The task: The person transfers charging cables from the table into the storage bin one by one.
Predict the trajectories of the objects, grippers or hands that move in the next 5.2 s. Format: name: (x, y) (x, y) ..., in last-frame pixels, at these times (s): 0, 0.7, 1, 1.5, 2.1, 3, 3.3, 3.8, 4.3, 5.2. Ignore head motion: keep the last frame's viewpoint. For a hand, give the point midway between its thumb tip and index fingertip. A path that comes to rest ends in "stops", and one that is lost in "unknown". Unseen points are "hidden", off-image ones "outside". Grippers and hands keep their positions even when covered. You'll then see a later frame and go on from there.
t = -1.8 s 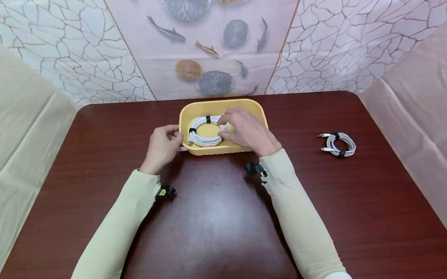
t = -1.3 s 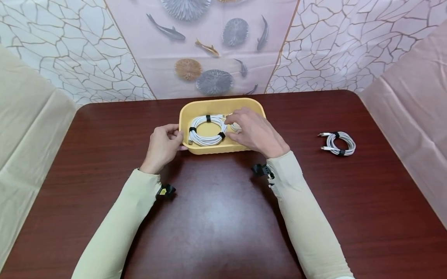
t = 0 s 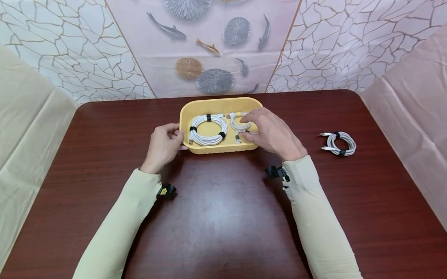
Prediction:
right hand: (246, 129) (258, 130) (261, 130) (268, 129) (277, 132) (298, 136) (301, 137) (309, 139) (318, 141) (334, 146)

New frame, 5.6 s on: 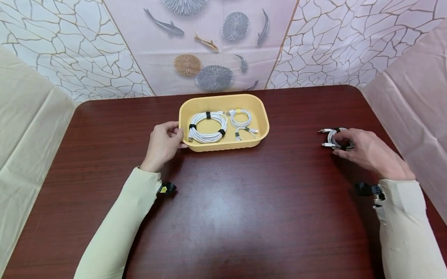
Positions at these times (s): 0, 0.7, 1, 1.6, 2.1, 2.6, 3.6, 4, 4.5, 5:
small coiled white cable with black straps: (339, 139) (339, 138) (338, 138) (339, 138) (338, 135) (332, 135) (325, 131) (322, 129) (318, 126) (315, 123)
right hand: (336, 147) (335, 148) (335, 148) (336, 148) (337, 146) (332, 146) (324, 142) (321, 140) (317, 138) (314, 134)

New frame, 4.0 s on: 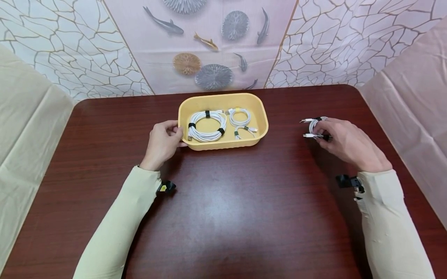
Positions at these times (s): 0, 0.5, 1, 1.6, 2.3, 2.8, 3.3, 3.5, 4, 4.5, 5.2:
small coiled white cable with black straps: (321, 128) (317, 125) (314, 122) (309, 119) (302, 117) (294, 115) (288, 114) (285, 113) (278, 113) (271, 112) (260, 111)
right hand: (320, 139) (316, 137) (313, 133) (310, 132) (302, 129) (294, 127) (289, 127) (286, 126) (279, 124) (272, 122) (262, 123)

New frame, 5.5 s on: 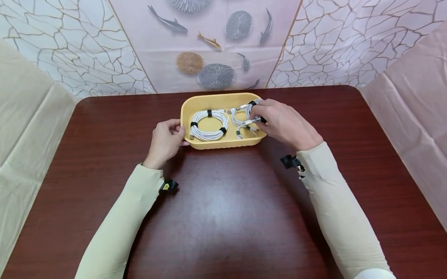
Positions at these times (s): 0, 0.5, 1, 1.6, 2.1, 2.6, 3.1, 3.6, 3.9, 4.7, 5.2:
small coiled white cable with black straps: (257, 111) (249, 111) (242, 111) (236, 111) (228, 112) (222, 113) (217, 114) (210, 118) (208, 120) (206, 122) (205, 122)
right hand: (259, 123) (252, 123) (245, 123) (239, 123) (232, 124) (226, 124) (221, 126) (215, 128) (212, 129) stops

